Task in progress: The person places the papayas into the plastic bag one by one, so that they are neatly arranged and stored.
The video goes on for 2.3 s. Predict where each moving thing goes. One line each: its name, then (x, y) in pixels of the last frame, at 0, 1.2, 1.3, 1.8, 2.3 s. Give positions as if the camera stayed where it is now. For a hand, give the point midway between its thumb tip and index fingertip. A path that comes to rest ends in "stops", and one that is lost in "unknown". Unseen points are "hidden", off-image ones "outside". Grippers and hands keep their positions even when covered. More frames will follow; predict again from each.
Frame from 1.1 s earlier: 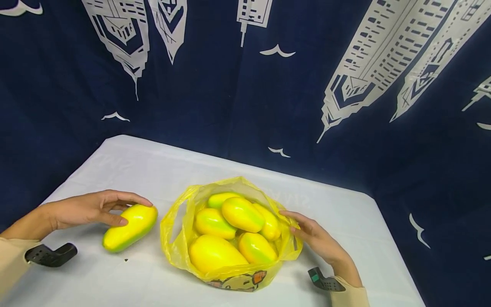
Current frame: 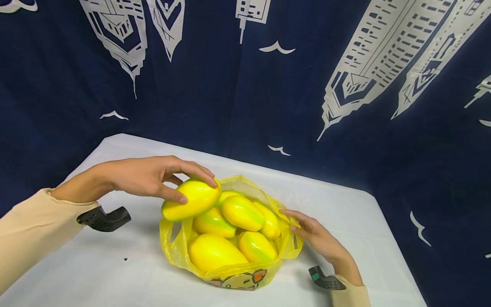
yellow-green papaya: (192, 199) (220, 228) (220, 228) (231, 232) (237, 235)
left hand: (205, 195) (235, 228) (236, 228) (248, 233) (253, 235)

